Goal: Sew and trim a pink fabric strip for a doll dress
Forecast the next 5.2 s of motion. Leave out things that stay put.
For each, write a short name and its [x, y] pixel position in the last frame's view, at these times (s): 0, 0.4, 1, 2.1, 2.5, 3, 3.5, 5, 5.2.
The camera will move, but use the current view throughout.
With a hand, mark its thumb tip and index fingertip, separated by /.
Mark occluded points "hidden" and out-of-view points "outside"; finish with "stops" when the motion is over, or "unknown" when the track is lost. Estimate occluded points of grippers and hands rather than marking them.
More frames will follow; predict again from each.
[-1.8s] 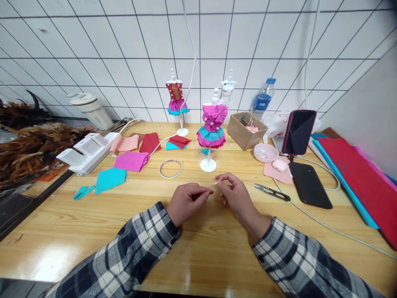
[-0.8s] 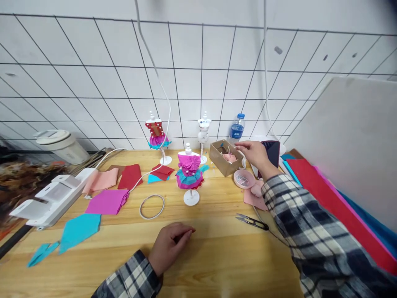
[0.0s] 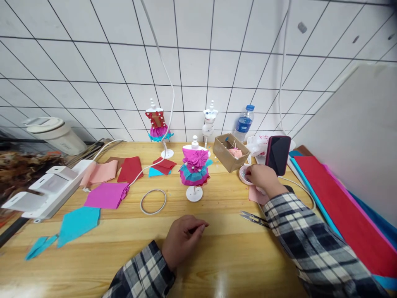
small white pearl bead: hidden hidden [208, 221] [207, 225] [208, 227] [209, 224] [214, 215] [209, 224] [209, 227]
left hand: [202, 224]/[208, 227] [204, 225]/[210, 225] [205, 223]/[210, 222] [208, 231]/[210, 230] [208, 230]/[210, 229] [209, 229]/[211, 225] [207, 235]/[212, 215] [205, 227]/[208, 223] [206, 229]/[207, 225]
right hand: [248, 175]/[248, 176] [251, 170]/[250, 169] [210, 221]/[208, 220] [206, 228]/[205, 222] [207, 228]/[206, 224] [210, 223]/[209, 224] [215, 215]/[214, 217] [212, 226]/[209, 228] [211, 228]/[209, 229]

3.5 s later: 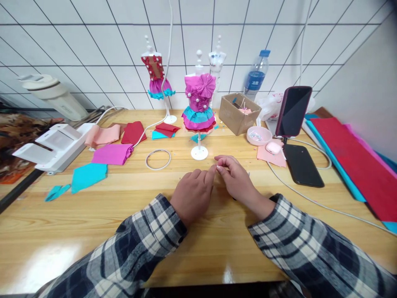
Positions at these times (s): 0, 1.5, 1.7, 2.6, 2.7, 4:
small white pearl bead: [218, 166] [213, 170] [213, 173] [215, 180] [215, 179] [218, 172]
left hand: [211, 185]/[216, 167] [209, 173]/[212, 171] [209, 174]/[211, 174] [212, 182]/[212, 183] [211, 184]/[212, 183] [212, 184]/[218, 171]
right hand: [219, 166]/[218, 168] [216, 170]/[213, 172] [215, 172]/[213, 173] [216, 179]/[215, 179] [217, 180]/[215, 181] [219, 175]/[219, 174]

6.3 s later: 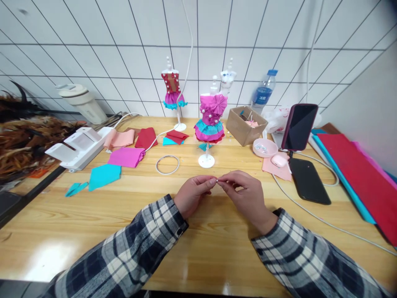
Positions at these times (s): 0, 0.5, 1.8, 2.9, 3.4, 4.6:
mini mannequin in magenta dress: [210, 121] [210, 121] [221, 118] [220, 119] [199, 121] [198, 108]
small white pearl bead: [217, 180] hidden [242, 101] hidden hidden hidden
left hand: [219, 181]/[219, 184] [212, 177]/[211, 167] [207, 154]/[204, 164] [206, 154]/[207, 162] [199, 152]/[203, 151] [196, 133]/[200, 135]
right hand: [220, 182]/[218, 182] [221, 179]/[223, 180] [246, 100]/[245, 102] [253, 98]/[250, 95] [236, 190]/[230, 191] [228, 200]/[224, 203]

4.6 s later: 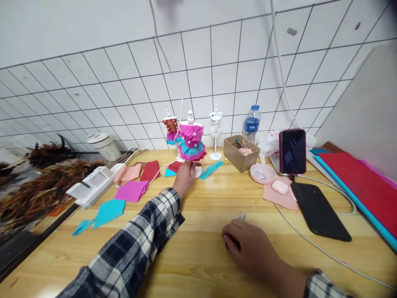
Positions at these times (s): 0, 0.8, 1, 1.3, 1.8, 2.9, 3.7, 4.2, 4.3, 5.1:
mini mannequin in magenta dress: [192, 144] [195, 132] stops
white mini mannequin: [215, 129] [215, 129] [215, 129] [215, 129] [214, 127] [176, 177] [179, 170] [160, 168] [162, 169] [170, 173]
left hand: [195, 164]/[198, 165] [199, 152]/[200, 149] [200, 156]/[197, 146] [201, 190]/[199, 168] [185, 226]/[191, 210] [187, 205]/[187, 189] [186, 196]/[188, 200] [178, 192]/[183, 198] [179, 192]/[183, 198] [181, 193]/[185, 198]

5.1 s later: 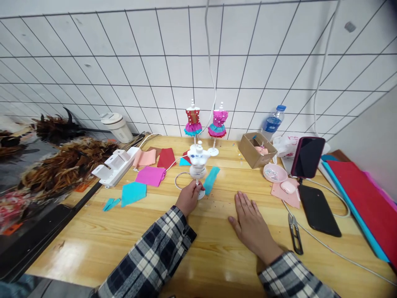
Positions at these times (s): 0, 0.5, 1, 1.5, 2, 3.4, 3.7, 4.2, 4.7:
white mini mannequin: [198, 168] [190, 166] [171, 165] [184, 165] [185, 165] [188, 172] [210, 175] [218, 166] [224, 161]
left hand: [201, 184]/[203, 188] [195, 181]/[199, 183] [186, 180]/[190, 181] [190, 181]/[193, 182] [190, 181]/[194, 182] [204, 189]/[208, 190] [216, 187]/[220, 190] [220, 185]/[223, 188] [222, 182]/[217, 167]
right hand: [228, 213]/[233, 193] [205, 213]/[206, 193] [208, 189]/[203, 183] [213, 219]/[208, 198] [198, 214]/[199, 194] [279, 134]/[277, 135] [260, 142]/[265, 141] [295, 170]/[294, 156] [291, 214]/[282, 211]

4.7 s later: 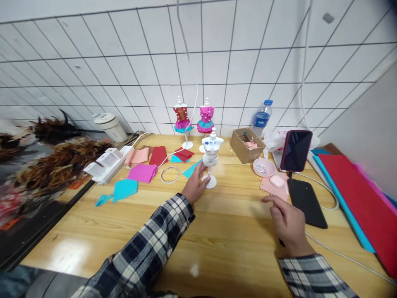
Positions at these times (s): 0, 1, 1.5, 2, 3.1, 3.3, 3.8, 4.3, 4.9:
white mini mannequin: [210, 156] [211, 158] [211, 158] [212, 150] [219, 144] stops
peach-pink fabric strip: [138, 155] [138, 155] [138, 154] [157, 176] [191, 196] [203, 198] [208, 210] [216, 207] [207, 209]
left hand: [209, 178]/[205, 163] [142, 165]/[139, 164] [138, 157]/[134, 159] [158, 173]/[166, 171] [186, 184]/[192, 188] [192, 196]/[195, 195] [184, 220]/[191, 207] [211, 221]/[212, 217] [198, 225]/[201, 221]
right hand: [271, 206]/[265, 204] [218, 215]/[209, 215] [212, 207]/[206, 193] [208, 182]/[207, 175] [205, 210]/[197, 201] [223, 191]/[217, 192] [238, 185]/[239, 192] [239, 179]/[238, 183] [249, 189]/[255, 181]

